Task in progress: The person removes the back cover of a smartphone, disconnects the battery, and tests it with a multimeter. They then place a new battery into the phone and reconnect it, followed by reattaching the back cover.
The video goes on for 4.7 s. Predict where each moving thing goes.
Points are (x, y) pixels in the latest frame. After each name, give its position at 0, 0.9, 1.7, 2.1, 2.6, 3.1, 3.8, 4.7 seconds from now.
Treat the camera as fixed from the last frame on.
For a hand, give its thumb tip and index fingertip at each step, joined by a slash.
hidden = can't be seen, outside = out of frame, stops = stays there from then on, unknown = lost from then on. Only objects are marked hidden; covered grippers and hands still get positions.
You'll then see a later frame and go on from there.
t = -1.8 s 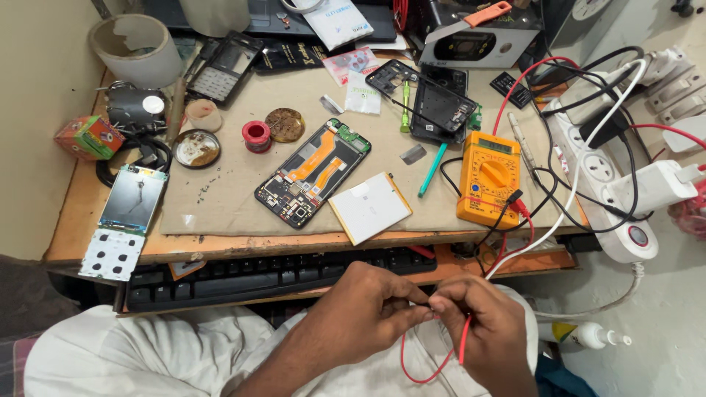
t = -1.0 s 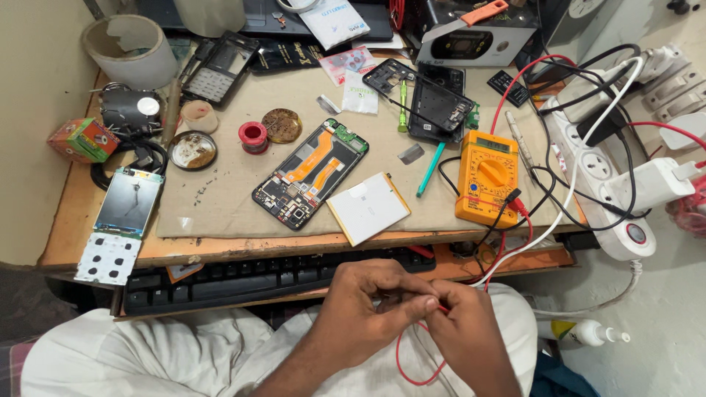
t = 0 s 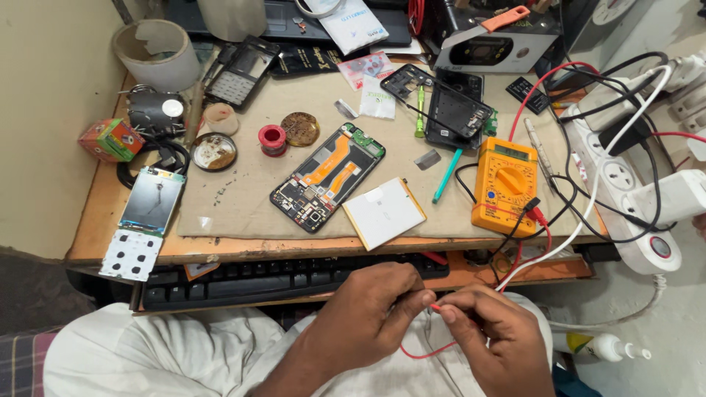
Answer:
red test lead: (437, 309) (517, 260) (440, 231) (454, 340) (435, 298) (426, 290) (410, 259) (411, 257)
black test lead: (428, 310) (395, 273) (395, 269) hidden hidden hidden hidden (374, 222)
left hand: (431, 298)/(415, 300) (385, 239)/(393, 231) (391, 220)/(390, 212) (399, 251)/(394, 237) (392, 244)/(389, 231) (392, 250)/(389, 232) (380, 231)/(390, 217) (382, 229)/(389, 194)
right hand: (444, 311)/(442, 308) (510, 264)/(517, 245) (422, 227)/(430, 201) (477, 346)/(463, 335) (444, 319)/(448, 295) (426, 303)/(440, 285) (411, 272)/(425, 258) (413, 270)/(424, 256)

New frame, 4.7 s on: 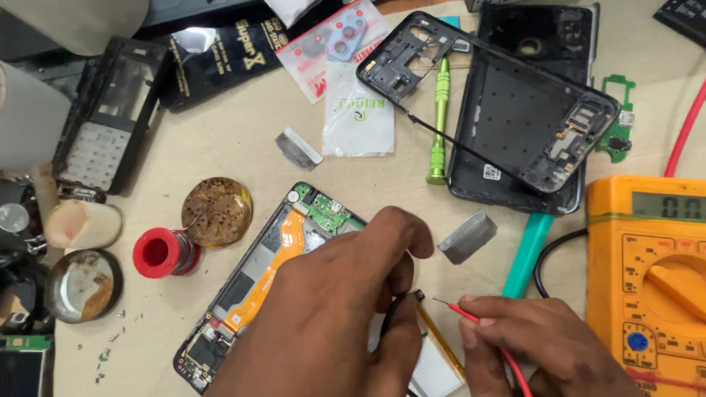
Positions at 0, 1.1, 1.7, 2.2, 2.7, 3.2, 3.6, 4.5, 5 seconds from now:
red test lead: (466, 315) (460, 317) (460, 312) (453, 311) (453, 311) (436, 314) (433, 314) (432, 314) (440, 311)
left hand: (405, 322)/(414, 259) (403, 316)/(415, 259) (408, 315)/(421, 252) (405, 315)/(417, 250) (404, 315)/(418, 246) (400, 310)/(409, 250) stops
right hand: (469, 332)/(486, 321) (460, 334)/(483, 328) (464, 339)/(477, 326) (458, 341)/(469, 334) (454, 342)/(466, 341) (440, 340)/(444, 335) (434, 329)/(454, 327) (436, 337)/(457, 329) (438, 338)/(438, 321)

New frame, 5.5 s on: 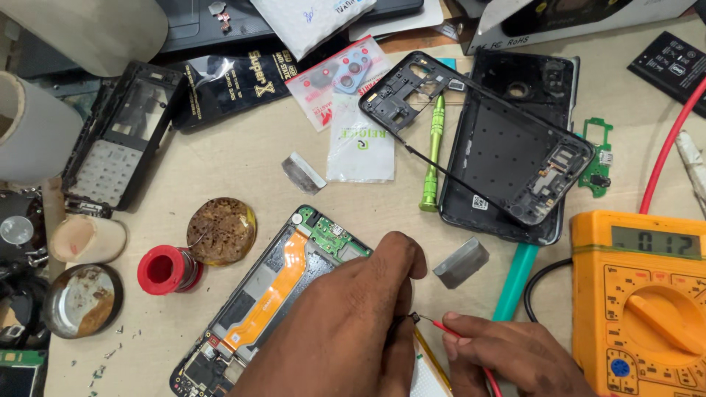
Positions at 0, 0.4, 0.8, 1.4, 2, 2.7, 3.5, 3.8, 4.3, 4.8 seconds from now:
red test lead: (448, 330) (447, 330) (448, 332) (444, 335) (432, 337) stops
left hand: (399, 336)/(411, 274) (399, 339)/(410, 275) (399, 339)/(408, 274) (401, 341)/(405, 278) (394, 338)/(400, 282) stops
right hand: (456, 351)/(469, 350) (451, 349)/(464, 355) (450, 347)/(465, 352) (444, 360)/(454, 356) (425, 345)/(453, 348) (428, 350)/(454, 351) (428, 348)/(451, 354) (428, 351)/(445, 360) (428, 350)/(447, 355) (427, 350)/(448, 352)

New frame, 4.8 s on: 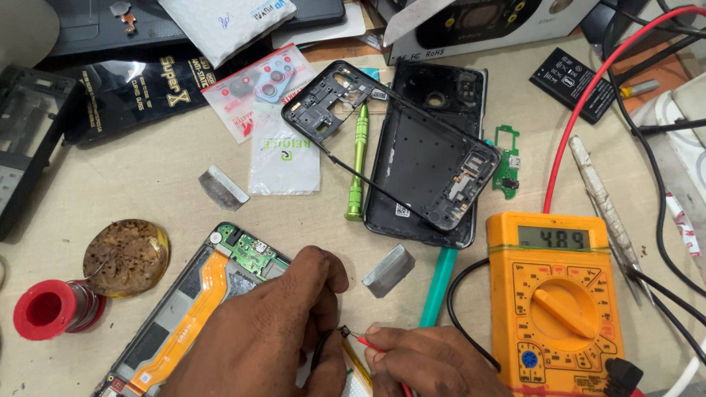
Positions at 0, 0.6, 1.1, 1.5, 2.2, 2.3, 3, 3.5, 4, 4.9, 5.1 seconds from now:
opened black smartphone: (191, 316) (191, 316) (191, 316) (191, 316) (191, 316) (191, 316) (191, 316) (191, 316) (191, 316) (255, 312) (253, 325)
white phone battery with yellow edges: (355, 375) (355, 375) (355, 375) (355, 375) (329, 353) (333, 341) (367, 341) (367, 392) outside (382, 284) (319, 282)
red test lead: (372, 344) (372, 344) (372, 345) (371, 343) (456, 374) (458, 380) hidden hidden hidden outside outside
black test lead: (320, 346) (320, 346) (320, 347) (320, 345) hidden hidden hidden hidden hidden outside outside
left hand: (337, 351)/(336, 292) (336, 351)/(335, 293) (337, 350)/(336, 291) (336, 349)/(335, 291) (364, 379)/(315, 298) (359, 384)/(318, 310) (344, 384)/(354, 355) outside outside (257, 356)/(209, 237) (248, 365)/(226, 270)
right hand: (371, 357)/(389, 358) (371, 355)/(386, 361) (375, 359)/(388, 365) (373, 356)/(393, 357) (414, 328)/(434, 330) (431, 345)/(431, 332) (404, 317)/(393, 293) (405, 370)/(396, 340) outside/(409, 289) (370, 294)/(349, 220) (318, 321)/(305, 247)

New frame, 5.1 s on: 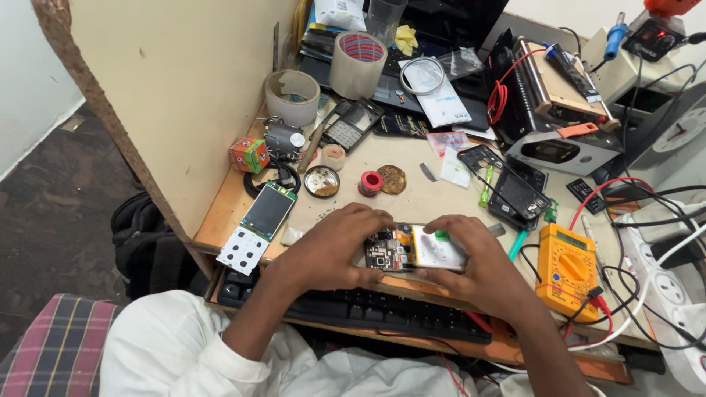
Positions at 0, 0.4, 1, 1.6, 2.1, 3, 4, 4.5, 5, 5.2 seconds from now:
white phone battery with yellow edges: (439, 248) (428, 249) (425, 255) (423, 252) (421, 248) (408, 265) (409, 265) (418, 258) (428, 250) (432, 247)
left hand: (378, 282)/(393, 224) (377, 286)/(392, 232) (377, 289)/(388, 221) (377, 287)/(387, 232) (374, 280)/(385, 221) (380, 290)/(380, 241) (380, 296)/(383, 240) unknown
right hand: (425, 273)/(432, 231) (412, 284)/(415, 235) (415, 289)/(412, 243) (421, 285)/(414, 241) (426, 280)/(419, 240) (405, 298)/(424, 241) (401, 301)/(424, 252) unknown

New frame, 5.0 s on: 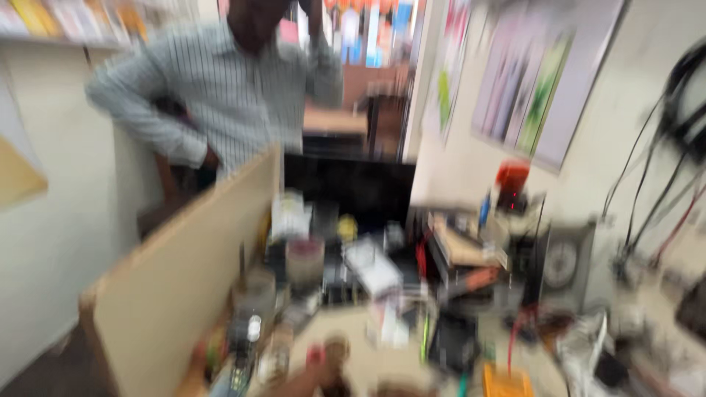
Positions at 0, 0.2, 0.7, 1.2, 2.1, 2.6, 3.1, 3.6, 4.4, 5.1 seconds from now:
opened black smartphone: outside outside outside outside (342, 379) (359, 382) (366, 383) (372, 387) (378, 386) (384, 387)
left hand: outside outside outside outside/(358, 394) (317, 360)/(332, 348) (337, 352)/(347, 350) (348, 351)/(352, 348) (355, 352)/(359, 349) (364, 351)/(363, 347) (369, 353)/(368, 352)
right hand: (395, 394)/(367, 354) outside outside outside outside (383, 383)/(382, 385) (390, 386)/(392, 389) (398, 389)/(397, 390) (410, 393)/(410, 395) (418, 396)/outside

